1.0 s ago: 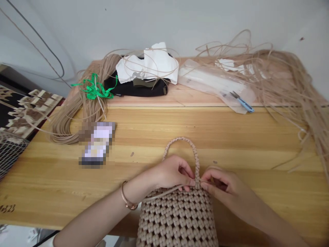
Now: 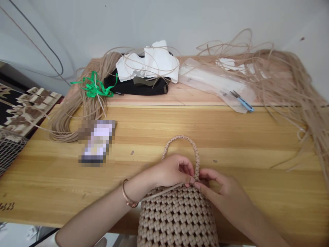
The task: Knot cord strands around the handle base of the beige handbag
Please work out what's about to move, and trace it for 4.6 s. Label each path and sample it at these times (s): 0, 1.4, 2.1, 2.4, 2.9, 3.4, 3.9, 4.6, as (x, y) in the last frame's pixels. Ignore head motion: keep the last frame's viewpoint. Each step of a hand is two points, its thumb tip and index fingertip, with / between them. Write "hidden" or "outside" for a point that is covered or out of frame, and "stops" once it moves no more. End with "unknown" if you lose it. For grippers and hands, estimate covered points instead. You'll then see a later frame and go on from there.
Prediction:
left hand: (195, 183)/(194, 179) (200, 183)/(194, 177) (194, 176)/(192, 183) (193, 180)/(193, 184) (206, 184)/(196, 180) (207, 190)/(198, 182) (201, 187)/(200, 184) (200, 184)/(199, 182)
right hand: (196, 181)/(192, 179) (199, 176)/(199, 181) (201, 178)/(201, 184) (200, 178)/(200, 183) (200, 179)/(204, 189) (205, 188)/(205, 194) (205, 187)/(211, 193) (204, 186)/(208, 192)

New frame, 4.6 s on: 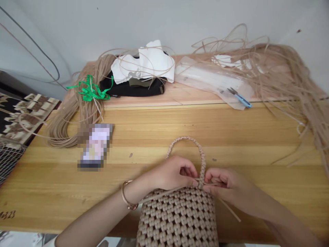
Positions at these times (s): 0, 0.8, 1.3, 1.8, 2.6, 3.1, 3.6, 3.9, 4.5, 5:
left hand: (200, 184)/(199, 182) (201, 191)/(204, 185) (210, 188)/(203, 184) (206, 179)/(206, 169) (205, 188)/(205, 177) (203, 197)/(204, 181) (197, 194)/(195, 187) (191, 189)/(195, 186) (199, 188)/(194, 185) (200, 187)/(198, 184)
right hand: (203, 185)/(208, 192) (201, 186)/(206, 193) (202, 184)/(205, 182) (202, 182)/(212, 189) (207, 191)/(212, 196) (207, 188)/(216, 200) (207, 190)/(218, 202) (206, 189)/(217, 200) (207, 190)/(212, 202) (211, 187)/(217, 197)

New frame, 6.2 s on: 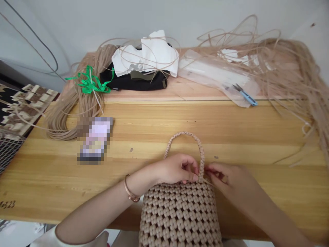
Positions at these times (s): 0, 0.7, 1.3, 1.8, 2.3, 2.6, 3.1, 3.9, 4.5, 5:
beige woven handbag: (180, 209) (180, 210) (179, 210) (185, 209) (183, 209) (184, 208) (184, 205) (184, 204) (186, 205) (187, 205)
left hand: (201, 180)/(198, 177) (199, 179)/(200, 178) (200, 180)/(201, 182) (204, 185)/(207, 191) (208, 188)/(208, 190) (202, 174)/(200, 176) (199, 172)/(198, 172) (202, 171)/(199, 178) (213, 178)/(200, 172) (212, 174)/(201, 172)
right hand: (211, 172)/(205, 179) (203, 179)/(194, 175) (210, 181)/(205, 167) (226, 193)/(212, 188) unknown

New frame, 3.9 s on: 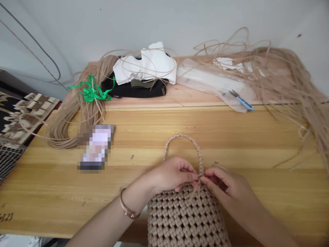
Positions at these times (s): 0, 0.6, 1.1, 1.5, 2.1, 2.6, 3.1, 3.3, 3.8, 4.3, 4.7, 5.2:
beige woven handbag: (186, 212) (188, 214) (189, 214) (189, 215) (187, 217) (188, 214) (188, 211) (190, 209) (194, 218) (189, 223) (185, 237) (181, 237)
left hand: (203, 178)/(201, 185) (214, 184)/(201, 178) (213, 180)/(202, 178) (212, 178)/(203, 180) (204, 187)/(201, 186) (199, 179)/(203, 184) (198, 180)/(201, 185) (190, 175)/(192, 171) (181, 157)/(177, 167) (170, 191)/(172, 188) unknown
right hand: (203, 178)/(203, 184) (205, 175)/(207, 185) (207, 175)/(209, 184) (208, 175)/(209, 185) (209, 184)/(207, 192) (207, 180)/(204, 185) (208, 181)/(203, 186) (212, 181)/(207, 185) (226, 190)/(219, 197) (244, 217)/(226, 211) (241, 224)/(221, 217) (231, 214)/(205, 204)

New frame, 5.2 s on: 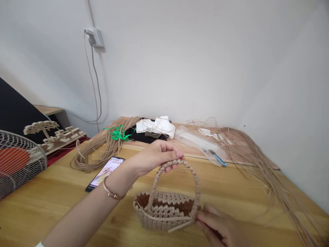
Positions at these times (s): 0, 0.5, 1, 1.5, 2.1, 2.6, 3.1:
beige woven handbag: (166, 211) (169, 199) (167, 198) (165, 196) (163, 197) (162, 196) (159, 197)
left hand: (185, 154)/(183, 162) (184, 146)/(181, 149) (198, 167)/(185, 162) (191, 164)/(185, 169) (188, 160)/(186, 158) (157, 151)/(165, 163) (156, 154)/(162, 163)
right hand: (197, 220)/(183, 217) (196, 203)/(188, 207) (194, 197)/(189, 206) (193, 194)/(186, 199) (190, 198)/(181, 188) (187, 194)/(180, 186) (184, 193)/(177, 187)

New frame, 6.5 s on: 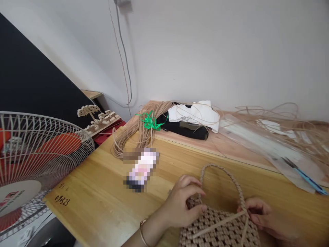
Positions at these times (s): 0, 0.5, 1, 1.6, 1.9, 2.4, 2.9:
beige woven handbag: (220, 229) (217, 235) (218, 240) (216, 234) (218, 232) (219, 231) (213, 231)
left hand: (206, 209)/(207, 197) (187, 180)/(188, 179) (199, 196)/(197, 190) (189, 186)/(190, 185) (193, 193)/(196, 184) (193, 196)/(199, 188) (178, 179)/(183, 176)

